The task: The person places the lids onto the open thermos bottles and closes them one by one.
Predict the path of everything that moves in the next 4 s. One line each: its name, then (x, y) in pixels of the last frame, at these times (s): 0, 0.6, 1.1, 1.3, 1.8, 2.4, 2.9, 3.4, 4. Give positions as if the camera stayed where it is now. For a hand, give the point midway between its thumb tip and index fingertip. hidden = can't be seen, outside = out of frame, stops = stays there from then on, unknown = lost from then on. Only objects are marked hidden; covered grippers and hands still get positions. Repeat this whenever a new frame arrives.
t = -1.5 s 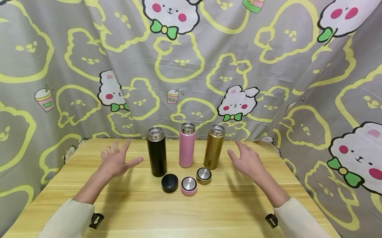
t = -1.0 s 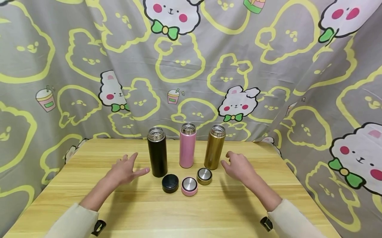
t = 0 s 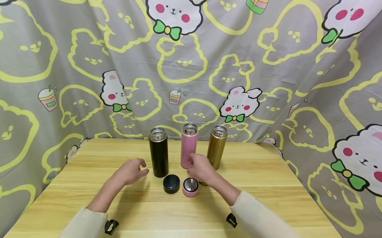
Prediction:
black thermos lid: (171, 183) (171, 183) (170, 182) (170, 182) (170, 183) (176, 171) (191, 167) (203, 169) (207, 168)
left hand: (146, 170) (141, 164) (141, 166) (143, 169) (144, 168) (141, 165) (139, 163) (138, 159) (150, 147)
right hand: (189, 167) (172, 176) (167, 184) (168, 186) (168, 186) (173, 173) (189, 170) (200, 171) (205, 169)

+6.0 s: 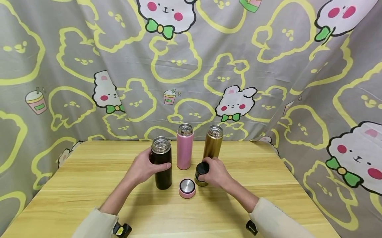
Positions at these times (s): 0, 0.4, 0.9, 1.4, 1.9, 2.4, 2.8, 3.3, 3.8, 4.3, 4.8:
black thermos bottle: (162, 166) (165, 173) stops
black thermos lid: (202, 169) (202, 168) (202, 166) (198, 157) (192, 141) (177, 137) (168, 140) (162, 144) (162, 146) stops
left hand: (166, 158) (168, 166) stops
right hand: (201, 171) (200, 170) (199, 168) (196, 159) (189, 142) (172, 139) (162, 143) (157, 147) (156, 149) (156, 150) (158, 146)

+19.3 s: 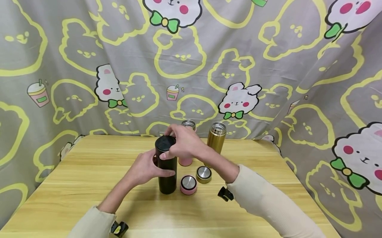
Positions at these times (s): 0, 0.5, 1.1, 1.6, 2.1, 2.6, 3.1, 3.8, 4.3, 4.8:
black thermos bottle: (167, 169) (167, 169) (167, 170) (167, 170) (167, 170) (167, 170) (167, 170) (154, 160) (121, 146) (104, 145)
black thermos lid: (165, 144) (165, 144) (166, 145) (166, 145) (166, 145) (166, 145) (166, 145) (155, 135) (120, 122) (95, 121)
left hand: (171, 165) (171, 165) (171, 165) (172, 164) (171, 165) (171, 165) (171, 165) (157, 155) (123, 142) (104, 141)
right hand: (163, 148) (163, 146) (161, 147) (162, 147) (163, 148) (163, 148) (165, 147) (187, 149) (195, 154) (198, 158)

